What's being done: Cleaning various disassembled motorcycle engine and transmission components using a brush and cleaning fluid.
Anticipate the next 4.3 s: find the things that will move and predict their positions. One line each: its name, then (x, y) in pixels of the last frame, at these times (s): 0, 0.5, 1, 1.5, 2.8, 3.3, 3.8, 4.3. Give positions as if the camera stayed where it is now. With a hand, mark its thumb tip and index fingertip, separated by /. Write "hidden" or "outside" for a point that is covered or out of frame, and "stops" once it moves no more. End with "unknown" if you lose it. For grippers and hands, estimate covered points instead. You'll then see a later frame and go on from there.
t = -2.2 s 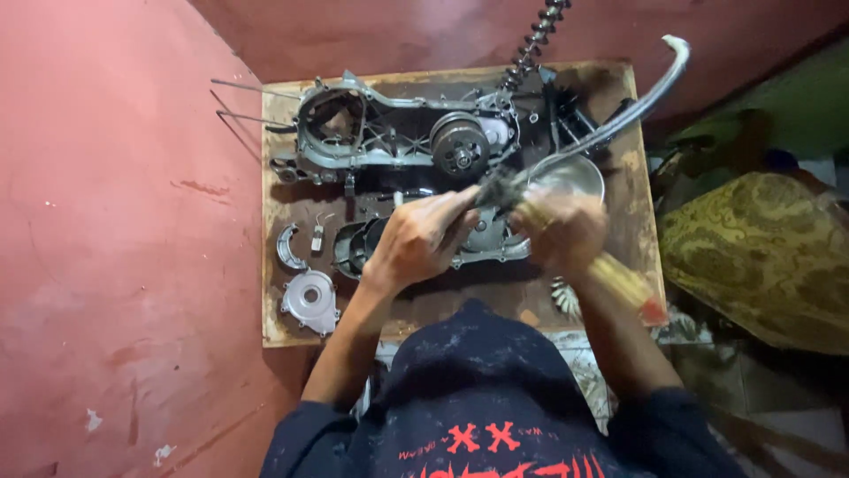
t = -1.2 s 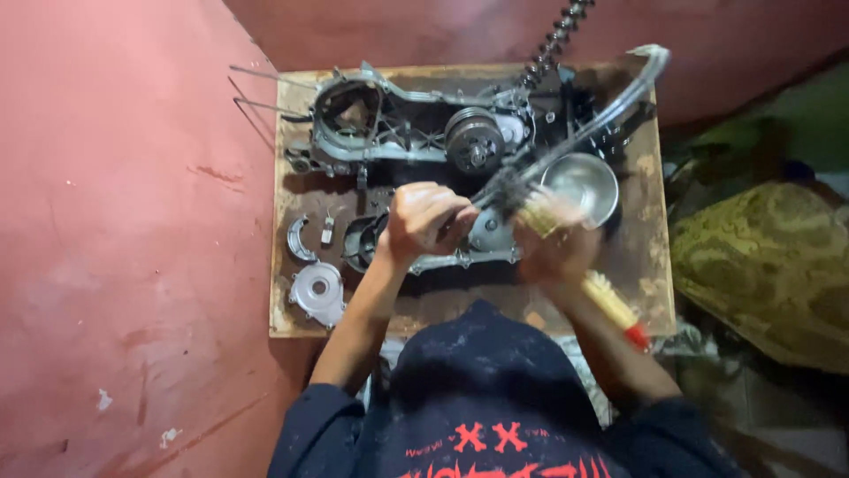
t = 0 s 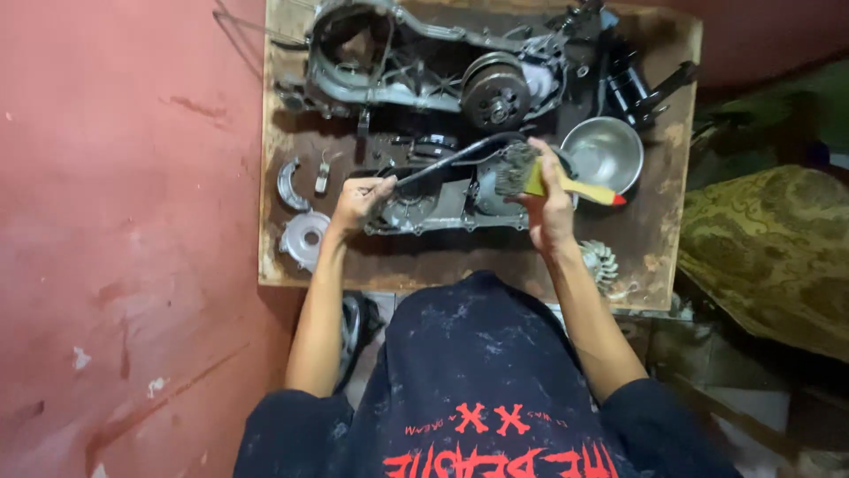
yellow paintbrush with red tip: (560, 183) (439, 135) (417, 123) (542, 233) (633, 262) (586, 153) (549, 212) (558, 200)
curved black metal lever: (467, 151) (381, 137) (380, 146) (388, 137) stops
white plastic cooling fan: (594, 266) (594, 266) (594, 266) (594, 266) (533, 213) (479, 170) (481, 183) (480, 171)
left hand: (391, 183)/(386, 205) (328, 142)/(327, 138) (337, 153)/(339, 141) (445, 174)/(442, 173) (534, 220)/(546, 215) (435, 148)/(477, 142) (443, 177)/(475, 162) (436, 176)/(465, 169)
right hand: (555, 161)/(541, 146) (412, 132)/(422, 135) (401, 118)/(412, 126) (515, 210)/(520, 210) (636, 233)/(625, 229) (574, 147)/(581, 140) (514, 177)/(524, 164) (504, 169)/(506, 162)

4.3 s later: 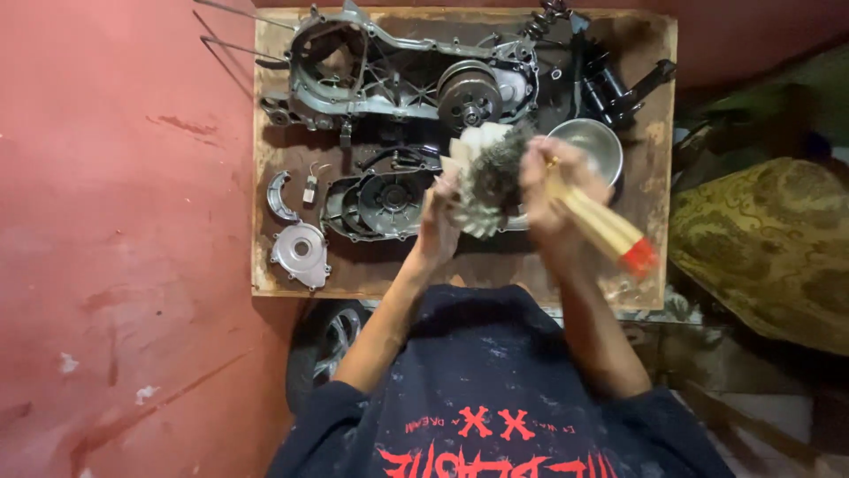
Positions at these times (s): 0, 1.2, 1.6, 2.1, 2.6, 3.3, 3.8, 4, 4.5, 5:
yellow paintbrush with red tip: (566, 199) (573, 215) (557, 247) (579, 218) (595, 203) (577, 246) (548, 269) (583, 236) (609, 213) (623, 222)
white plastic cooling fan: (486, 178) (484, 176) (500, 168) (496, 165) (505, 168) (505, 171) (504, 169) (497, 160) (500, 154) (510, 163)
left hand: (442, 185)/(470, 177) (432, 175)/(467, 159) (457, 177)/(485, 186) (453, 185)/(482, 187) (462, 178)/(487, 187) (460, 182)/(485, 184) (444, 182)/(496, 166) (464, 171)/(493, 173) (449, 177)/(491, 160) (456, 181)/(493, 174)
right hand: (509, 172)/(511, 164) (551, 173)/(538, 169) (533, 198)/(536, 179) (542, 192)/(543, 184) (532, 191)/(537, 182) (531, 217)/(539, 195) (527, 217)/(528, 210) (553, 202)/(553, 186) (545, 228)/(548, 212) (561, 202)/(567, 190)

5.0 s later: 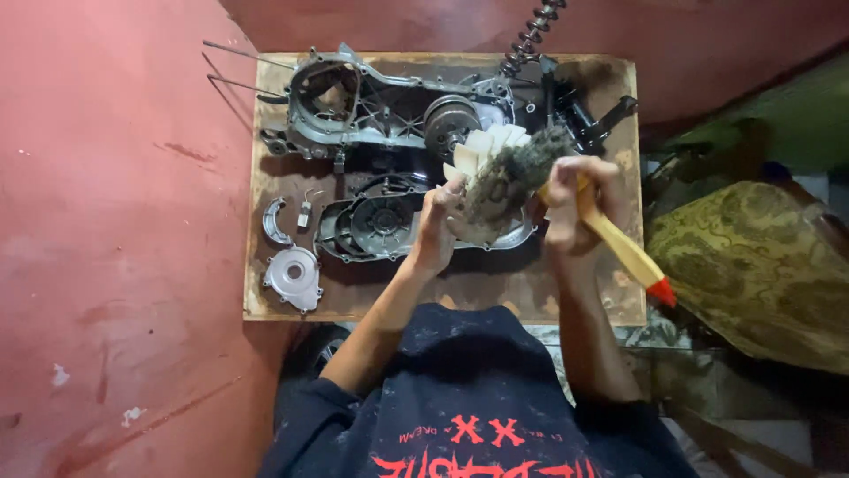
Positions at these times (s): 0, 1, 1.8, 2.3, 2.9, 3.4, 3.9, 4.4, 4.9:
yellow paintbrush with red tip: (589, 215) (601, 221) (590, 227) (557, 257) (602, 215) (561, 256) (541, 274) (541, 279) (553, 264)
left hand: (443, 191)/(476, 188) (442, 190)/(484, 197) (447, 187)/(492, 183) (435, 176)/(474, 182) (444, 186)/(488, 182) (431, 187)/(478, 195) (440, 187)/(481, 198) (429, 186)/(472, 206) (447, 198)/(486, 188)
right hand: (535, 201)/(539, 190) (543, 198)/(544, 190) (534, 204)/(531, 209) (513, 211)/(514, 204) (539, 198)/(538, 191) (521, 223)/(523, 212) (505, 225)/(512, 221) (487, 250)/(495, 237) (505, 236)/(515, 227)

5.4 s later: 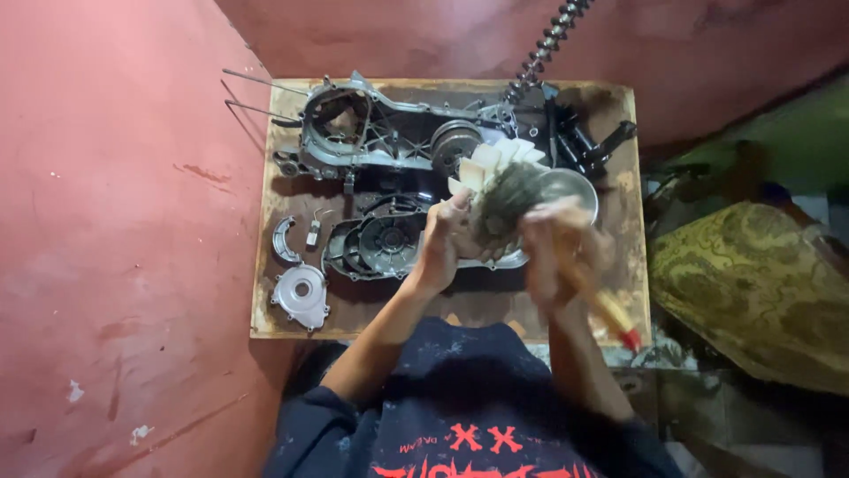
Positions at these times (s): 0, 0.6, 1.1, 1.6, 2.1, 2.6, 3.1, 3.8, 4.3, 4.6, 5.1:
yellow paintbrush with red tip: (564, 263) (548, 278) (574, 254) (543, 234) (574, 229) (587, 222) (619, 222) (559, 289) (570, 288) (565, 294) (559, 296)
white plastic cooling fan: (496, 195) (487, 194) (489, 190) (479, 171) (490, 177) (490, 170) (502, 189) (493, 189) stops
left hand: (447, 214)/(489, 205) (436, 205)/(482, 197) (441, 195)/(485, 184) (437, 182)/(477, 181) (444, 184)/(466, 194) (445, 186)/(475, 189) (452, 208)/(487, 209) (448, 208)/(459, 227) (451, 212)/(461, 229) (456, 205)/(479, 216) (453, 209)/(475, 215)
right hand: (537, 232)/(538, 223) (515, 238)/(517, 233) (531, 212)/(536, 202) (508, 193)/(532, 182) (517, 213)/(538, 204) (523, 230)/(544, 219) (540, 182)/(559, 167) (517, 248)/(541, 227) (574, 196)/(604, 186) (531, 234)/(564, 219) (553, 229)/(554, 222)

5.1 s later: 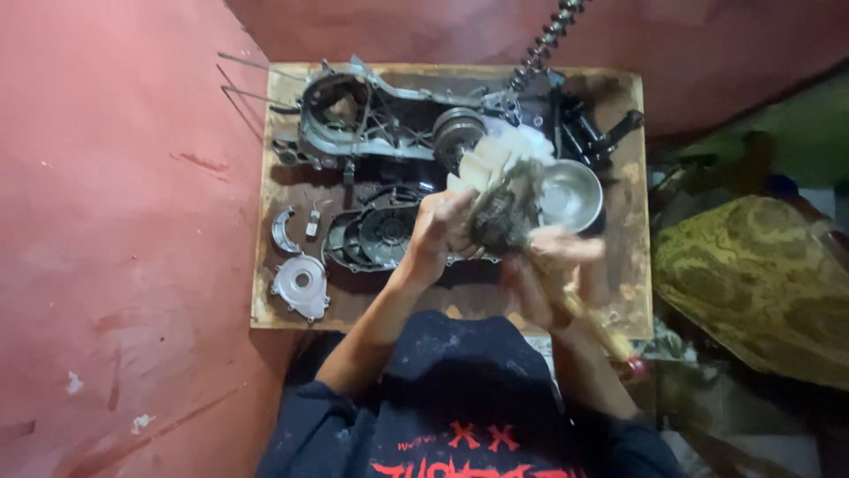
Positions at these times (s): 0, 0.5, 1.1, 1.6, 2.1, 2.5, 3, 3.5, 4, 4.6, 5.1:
yellow paintbrush with red tip: (562, 292) (574, 272) (546, 274) (546, 267) (558, 250) (580, 231) (567, 235) (583, 252) (579, 275) (567, 220) (573, 232)
white plastic cooling fan: (500, 186) (507, 189) (496, 195) (492, 187) (490, 173) (498, 173) (489, 195) (473, 169) (500, 185) (490, 195) (487, 183)
left hand: (457, 201)/(479, 207) (475, 198)/(499, 197) (453, 203)/(492, 203) (470, 192)/(488, 199) (466, 202)/(488, 205) (430, 186)/(480, 166) (442, 191)/(489, 148) (456, 181)/(467, 156) (482, 194)/(454, 153) (469, 189)/(461, 153) (475, 183)/(444, 138)
right hand: (558, 223)/(560, 216) (544, 214)/(570, 200) (510, 243)/(536, 224) (561, 181)/(581, 176) (533, 206)/(555, 200) (539, 201)/(561, 197) (541, 213)/(543, 210) (561, 214)/(584, 202) (564, 226)/(583, 214) (518, 187)/(535, 181) (532, 191)/(550, 185)

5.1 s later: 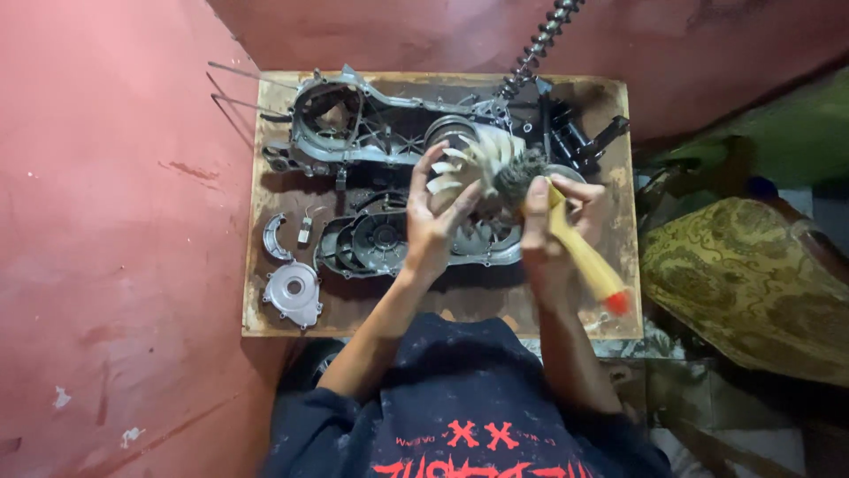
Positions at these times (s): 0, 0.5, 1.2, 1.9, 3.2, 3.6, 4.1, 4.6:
yellow paintbrush with red tip: (564, 232) (581, 229) (587, 230) (590, 250) (573, 240) (563, 240) (539, 254) (537, 254)
white plastic cooling fan: (479, 186) (472, 181) (479, 206) (482, 214) (478, 181) (467, 174) (457, 168) (450, 173)
left hand: (467, 186)/(436, 142) (434, 186)/(436, 147) (453, 189)/(461, 162) (481, 197)/(486, 171) (451, 182)/(445, 156) (439, 184)/(435, 158) (426, 189)/(407, 162) (418, 190)/(413, 167)
right hand: (523, 193)/(540, 187) (535, 188)/(553, 183) (536, 187)/(552, 182) (546, 177)/(569, 169) (522, 208)/(535, 202) (527, 199)/(537, 194) (502, 205)/(507, 202) (500, 201)/(496, 202)

